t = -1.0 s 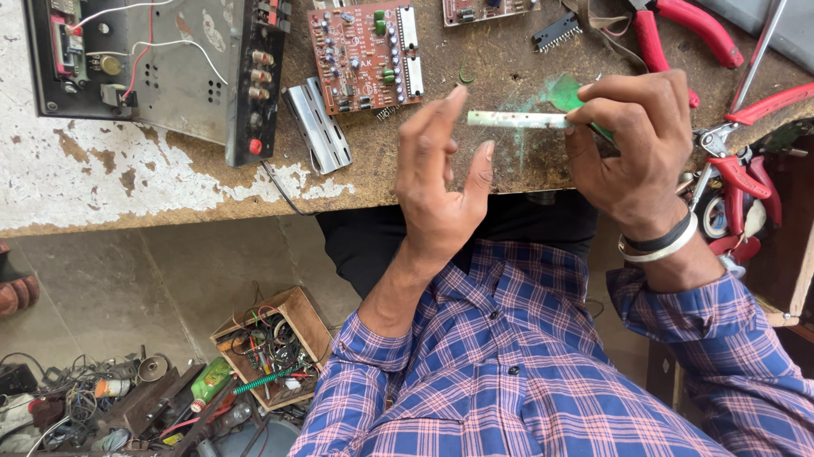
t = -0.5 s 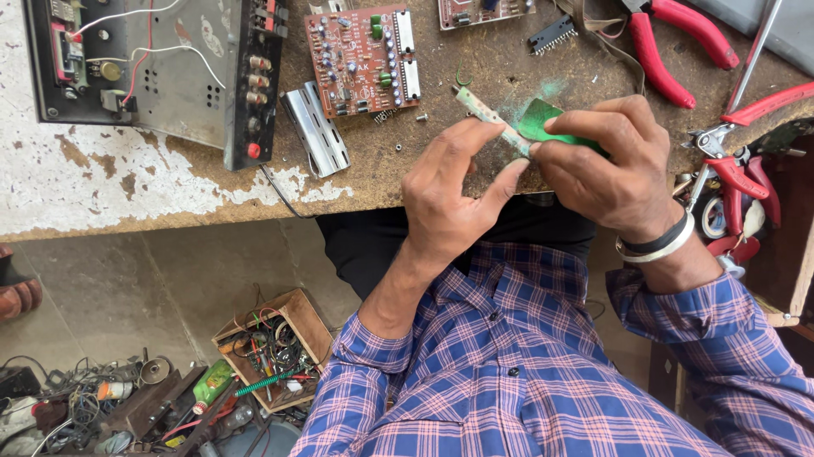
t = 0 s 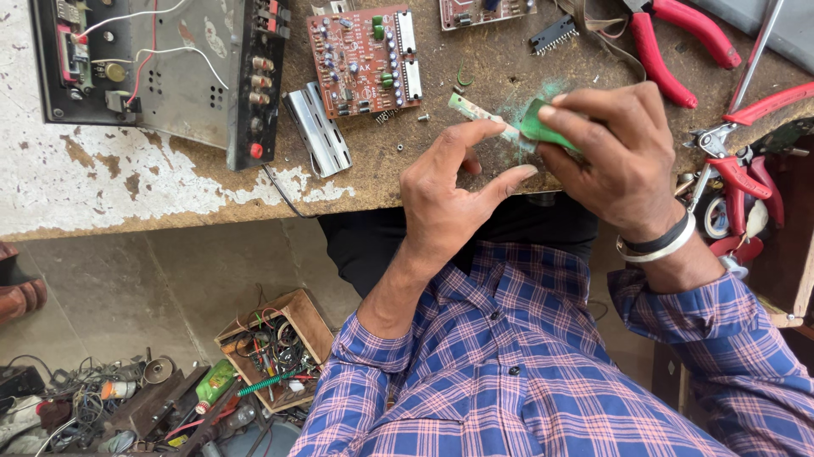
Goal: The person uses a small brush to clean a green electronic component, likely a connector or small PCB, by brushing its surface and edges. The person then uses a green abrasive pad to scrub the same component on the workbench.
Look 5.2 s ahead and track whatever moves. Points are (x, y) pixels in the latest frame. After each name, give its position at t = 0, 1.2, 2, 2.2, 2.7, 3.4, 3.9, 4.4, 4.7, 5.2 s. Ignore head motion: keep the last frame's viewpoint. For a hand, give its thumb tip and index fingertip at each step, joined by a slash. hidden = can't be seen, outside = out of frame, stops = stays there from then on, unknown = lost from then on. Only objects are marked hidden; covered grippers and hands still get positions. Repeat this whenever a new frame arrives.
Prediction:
thin perforated metal strip: (488, 121) (520, 137) (511, 158) (512, 157) (514, 148) (517, 136) (506, 135) (495, 133) (501, 132) (501, 123)
green abrasive pad: (544, 126) (555, 101) (546, 134) (539, 137) (562, 131) (573, 115) (551, 117) (543, 116) (542, 123) (537, 113)
left hand: (530, 175)/(500, 129) (518, 189)/(519, 166) (510, 186)/(511, 167) (503, 176)/(509, 141) (483, 157)/(489, 127) (519, 157)/(496, 136) (522, 192)/(504, 143) (527, 201)/(505, 147) (527, 200)/(508, 144) (532, 209)/(508, 146)
right hand: (535, 141)/(546, 111) (558, 121)/(562, 112) (559, 143)/(535, 127) (552, 144)/(534, 128) (550, 144)/(531, 127) (566, 121)/(569, 108) (531, 152)/(527, 120) (534, 145)/(517, 128) (533, 134)/(526, 120) (541, 133)/(525, 115)

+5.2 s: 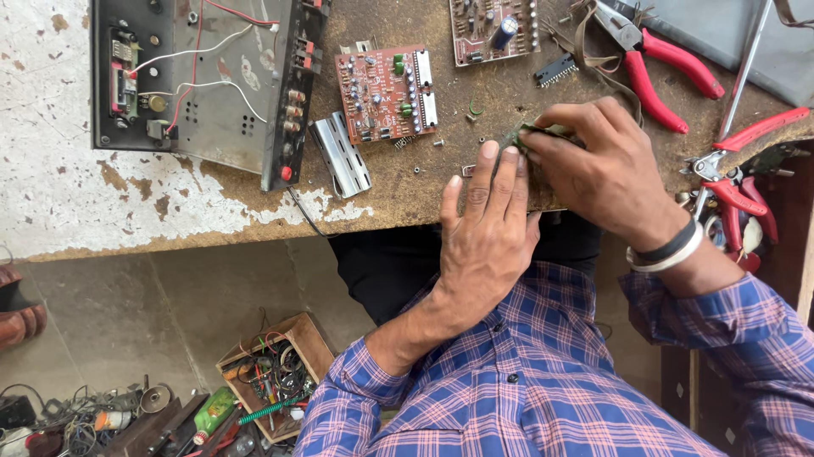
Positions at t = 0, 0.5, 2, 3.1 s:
green abrasive pad: (544, 132) (531, 130) (531, 114) (529, 134)
left hand: (540, 222)/(517, 162) (558, 246)/(511, 160) (548, 239)/(512, 158) (544, 233)/(517, 162)

